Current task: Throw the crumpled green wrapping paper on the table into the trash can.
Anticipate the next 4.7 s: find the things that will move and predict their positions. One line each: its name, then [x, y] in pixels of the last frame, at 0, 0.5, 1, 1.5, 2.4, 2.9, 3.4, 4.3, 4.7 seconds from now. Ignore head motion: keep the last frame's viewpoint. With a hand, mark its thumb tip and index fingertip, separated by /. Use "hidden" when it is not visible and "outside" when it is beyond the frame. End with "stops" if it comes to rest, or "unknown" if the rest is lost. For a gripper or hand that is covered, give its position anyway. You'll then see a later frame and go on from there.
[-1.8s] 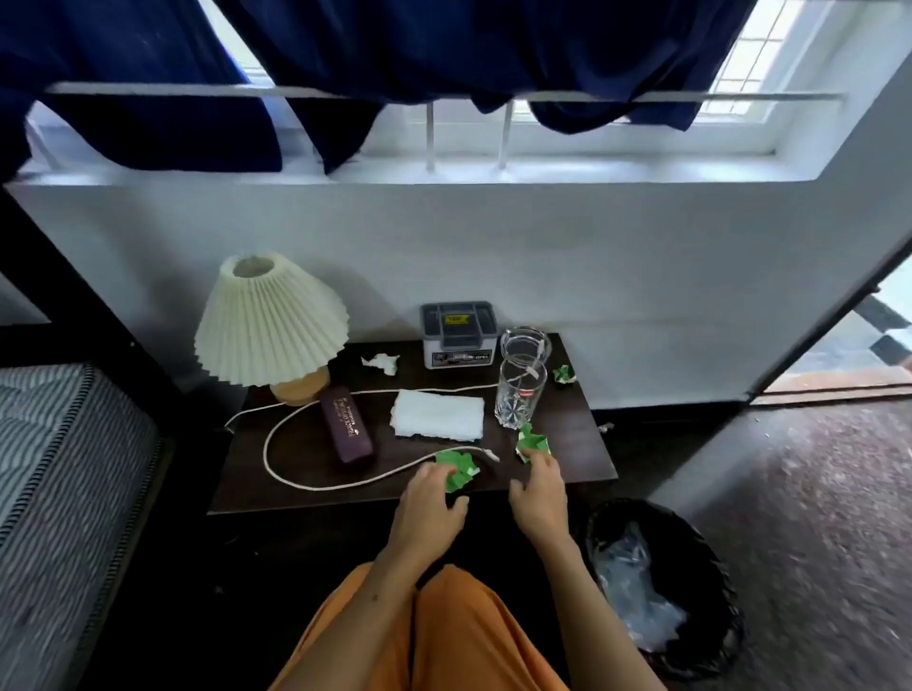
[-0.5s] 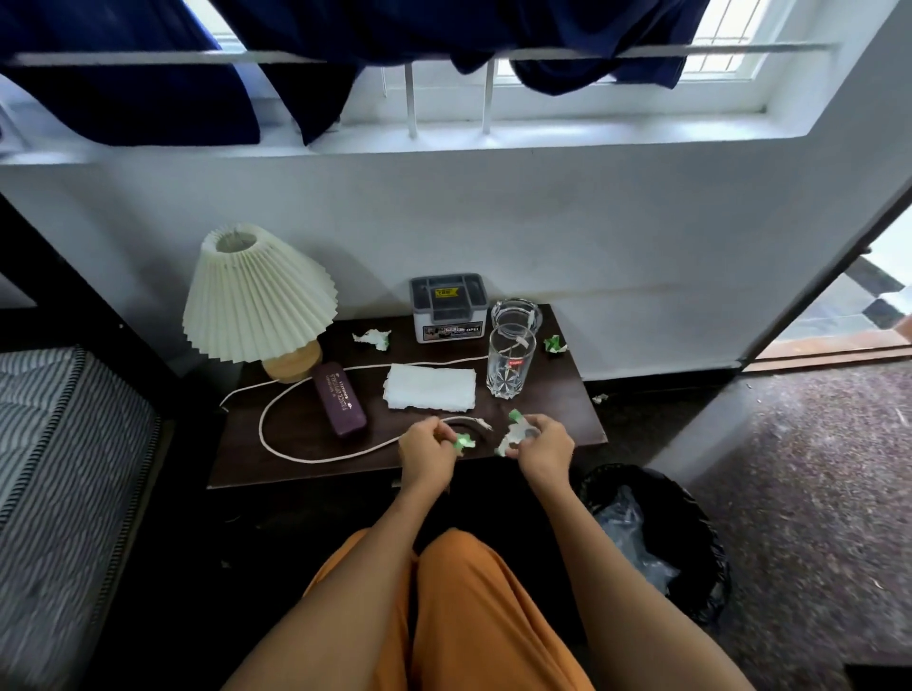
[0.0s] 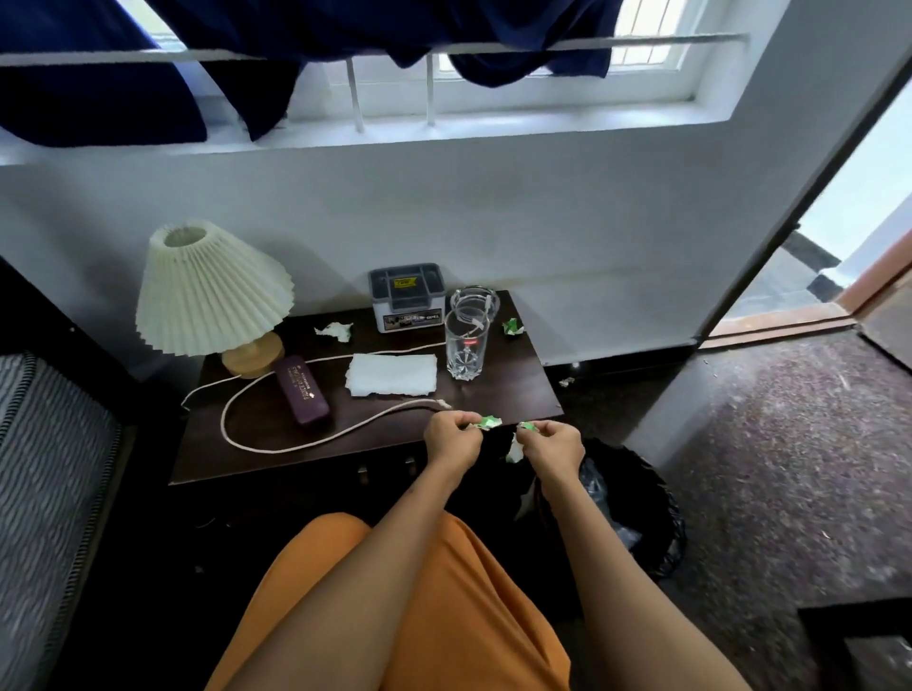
crumpled green wrapper: [489, 423] [572, 476] [601, 493] hidden hidden hidden hidden hidden hidden
crumpled green wrapper: [519, 442] [599, 487] [622, 504] [613, 508] hidden hidden hidden hidden hidden
crumpled white and green wrapper: [335, 331] [335, 331] [335, 331] [335, 331] [335, 331] [335, 331] [335, 331] [365, 328] [381, 327]
crumpled green wrapper: [513, 326] [513, 326] [513, 326] [513, 326] [513, 326] [513, 326] [513, 326] [521, 343] [525, 352]
left hand: [474, 432]/[481, 422] [556, 480]/[561, 475] [600, 504]/[606, 505] [584, 494]/[586, 482] [352, 372]/[332, 356] [333, 341]/[312, 328] [347, 331]/[335, 322] [338, 340]/[346, 338] [381, 329]/[377, 323]
right hand: [518, 431]/[518, 431] [614, 484]/[610, 481] [636, 522]/[623, 512] [621, 517]/[618, 493] [429, 385]/[435, 354] [435, 343]/[443, 321] [506, 324]/[512, 323] [507, 344]/[503, 349] [520, 356]/[516, 343]

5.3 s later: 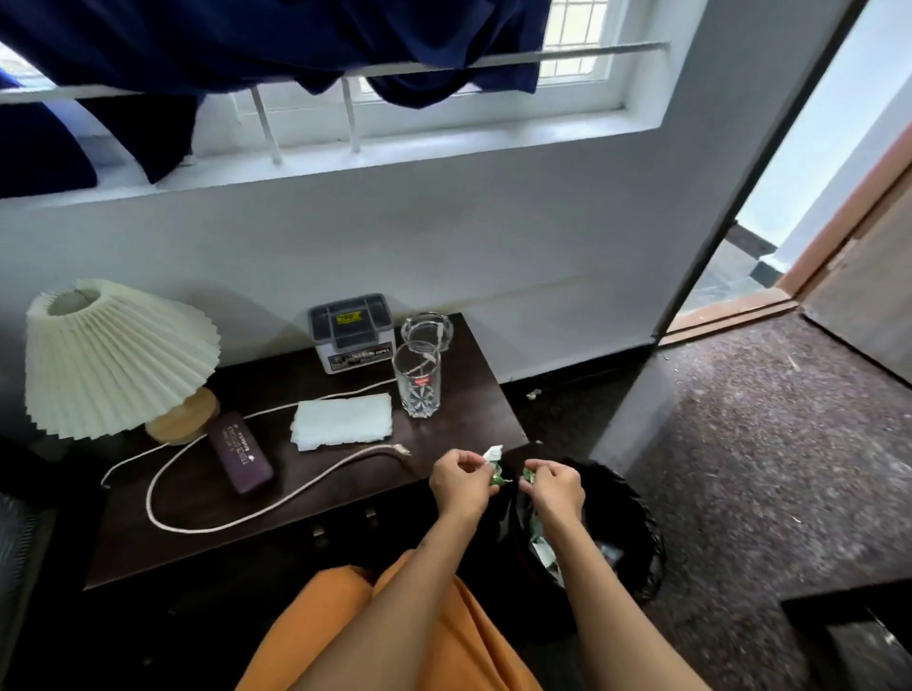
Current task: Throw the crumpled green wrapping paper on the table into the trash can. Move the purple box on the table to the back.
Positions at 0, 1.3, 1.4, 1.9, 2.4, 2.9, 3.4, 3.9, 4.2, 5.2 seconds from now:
purple glasses box: [239, 452] [239, 452] [239, 452] [239, 452] [239, 452] [239, 449] [241, 447] [248, 435] [268, 424] [259, 376]
left hand: [487, 468]/[483, 465] [544, 507]/[547, 486] [529, 496]/[532, 474] [348, 474]/[360, 457] [194, 488]/[206, 487] [169, 467]/[190, 473] [181, 483]/[190, 474] [207, 483]/[182, 445] [220, 467]/[203, 428] [239, 407]/[236, 402]
right hand: [540, 475]/[521, 464] [595, 521]/[602, 492] [580, 511]/[588, 481] [434, 453]/[446, 426] [288, 461]/[295, 438] [230, 483]/[259, 459] [219, 487]/[262, 453] [264, 464]/[276, 426] [287, 451]/[296, 413] [290, 396]/[292, 374]

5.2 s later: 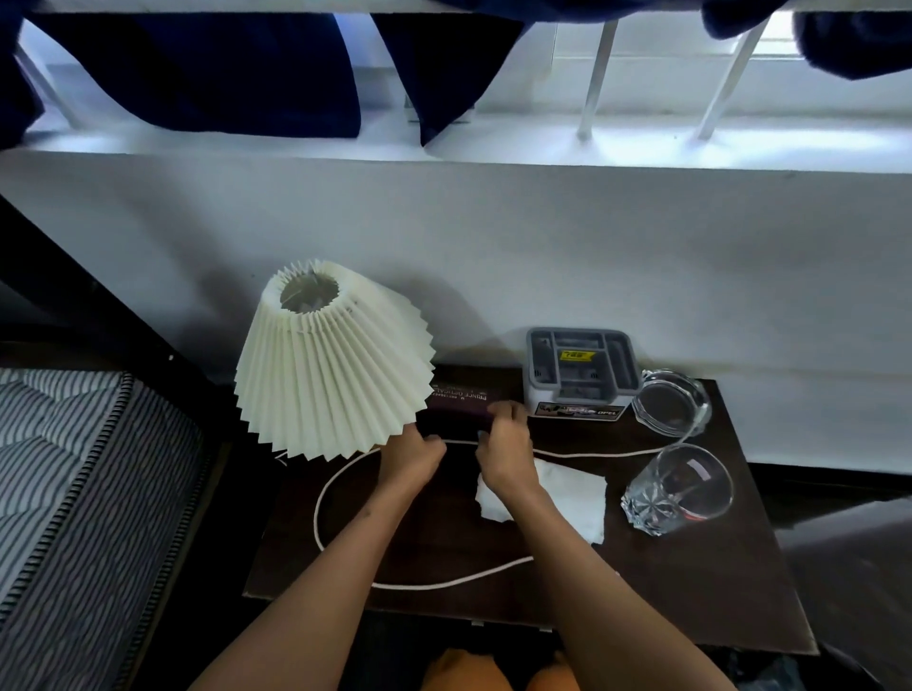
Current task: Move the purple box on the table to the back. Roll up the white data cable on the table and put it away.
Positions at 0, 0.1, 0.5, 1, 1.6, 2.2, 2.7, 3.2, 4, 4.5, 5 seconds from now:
purple glasses box: [456, 399] [460, 392] [458, 376] [469, 383] stops
white data cable: [326, 486] [326, 486] [326, 486] [326, 486] [326, 486] [331, 478] [338, 469] [342, 472] [517, 443] [476, 565] [697, 440]
white folded tissue: [553, 499] [553, 499] [553, 499] [553, 499] [529, 481] [517, 474] [528, 450] [560, 494] stops
left hand: [432, 438]/[425, 422] [434, 433]/[427, 422] [437, 424]/[439, 415] [466, 497]/[464, 468] [489, 568]/[501, 529] [463, 551]/[479, 531] [452, 529]/[470, 511] [449, 542]/[465, 526] [467, 569]/[497, 571] [664, 446]/[657, 413] unknown
right hand: [487, 440]/[492, 409] [488, 436]/[492, 398] [488, 430]/[489, 373] [537, 463]/[530, 436] [554, 483]/[559, 454] [559, 480]/[543, 462] [574, 436]/[543, 419] [583, 455]/[552, 443] [753, 361]/[712, 341] [632, 670]/[630, 649] [695, 346]/[677, 399]

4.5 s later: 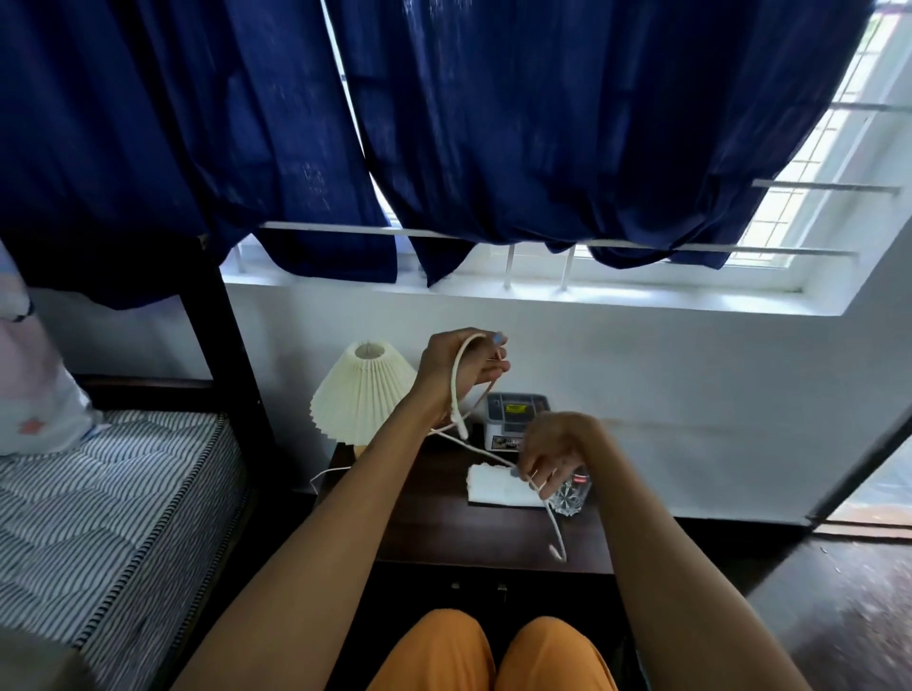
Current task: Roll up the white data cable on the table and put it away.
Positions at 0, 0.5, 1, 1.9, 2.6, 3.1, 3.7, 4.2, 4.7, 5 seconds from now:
white data cable: [459, 432] [520, 358] [538, 323] [510, 229] [525, 201] [485, 240] [517, 241] [499, 227] [450, 248] [475, 267]
left hand: [501, 341]/[504, 343] [497, 299]/[509, 306] [524, 280]/[568, 276] [503, 234]/[522, 237] [530, 174]/[568, 163] [487, 220]/[506, 218] [515, 230]/[551, 257] [498, 197]/[528, 195] [446, 237]/[458, 251] [479, 225]/[505, 276]
right hand: [522, 478]/[524, 478] [510, 326]/[503, 332] [542, 220]/[529, 245] [515, 229]/[504, 227] [522, 215]/[506, 220] [524, 270]/[532, 268] [529, 213]/[543, 210] [503, 293]/[485, 299] [472, 258]/[474, 268] [499, 225]/[496, 230]

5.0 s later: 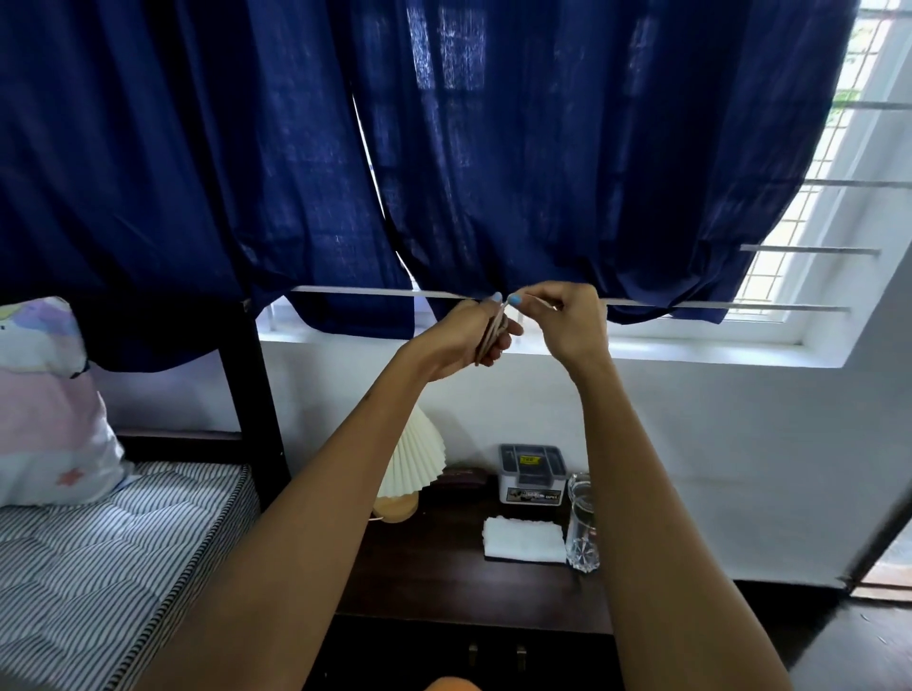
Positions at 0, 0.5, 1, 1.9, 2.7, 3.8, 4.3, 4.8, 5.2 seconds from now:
white data cable: [492, 329] [500, 321] [471, 342] [523, 339] [479, 352] [498, 361] [493, 368] stops
left hand: [495, 294]/[519, 337] [497, 301]/[531, 304] [466, 325]/[479, 323] [524, 313]/[560, 327] [486, 334]/[490, 336] [514, 312]/[499, 359] [506, 327]/[491, 351] [498, 321]/[475, 352] [508, 346]/[485, 357]
right hand: [512, 295]/[510, 298] [514, 340]/[503, 338] [496, 368]/[513, 372] [540, 342]/[538, 331] [506, 354]/[504, 354] [518, 337]/[510, 324] [512, 359]/[502, 355] [503, 363]/[493, 359] [502, 369]/[496, 369]

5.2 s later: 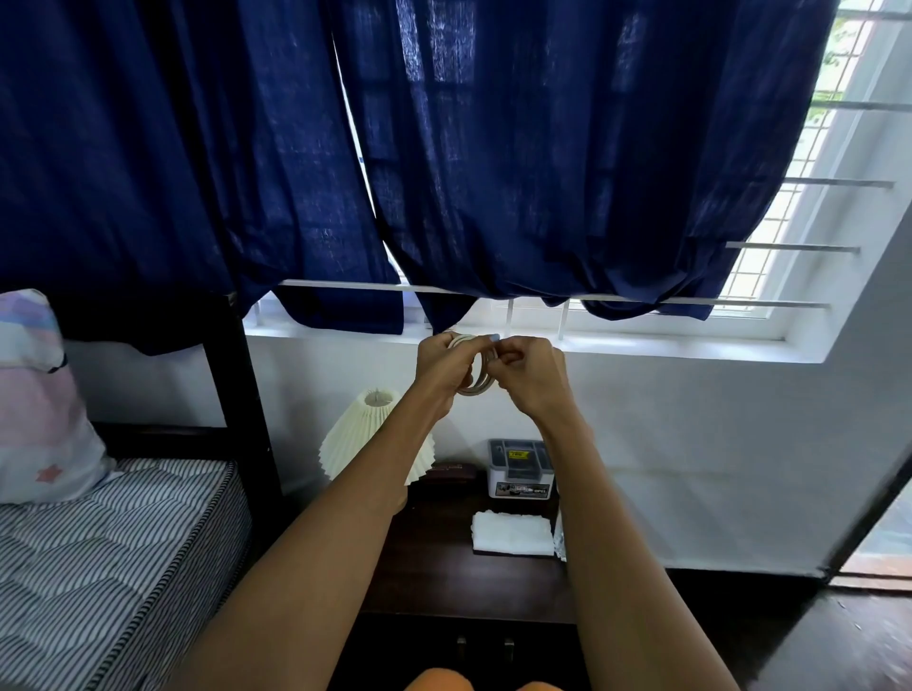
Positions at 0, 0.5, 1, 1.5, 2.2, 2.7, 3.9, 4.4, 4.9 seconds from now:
white data cable: [476, 365] [478, 365] [478, 368] [473, 371] [471, 388] [462, 433] [387, 533] stops
left hand: [497, 339]/[474, 350] [504, 343]/[489, 349] [493, 351]/[489, 353] [475, 353]/[482, 355] [479, 361]/[478, 374] [448, 437]/[456, 424] [379, 545]/[371, 540] [373, 552]/[364, 549] [380, 544]/[375, 535]
right hand: [490, 362]/[485, 362] [506, 359]/[501, 363] [504, 361]/[501, 347] [504, 370]/[488, 360] [507, 382]/[491, 379] [486, 428]/[477, 428] [397, 529]/[400, 522] [401, 546]/[399, 527] [431, 537]/[427, 520]

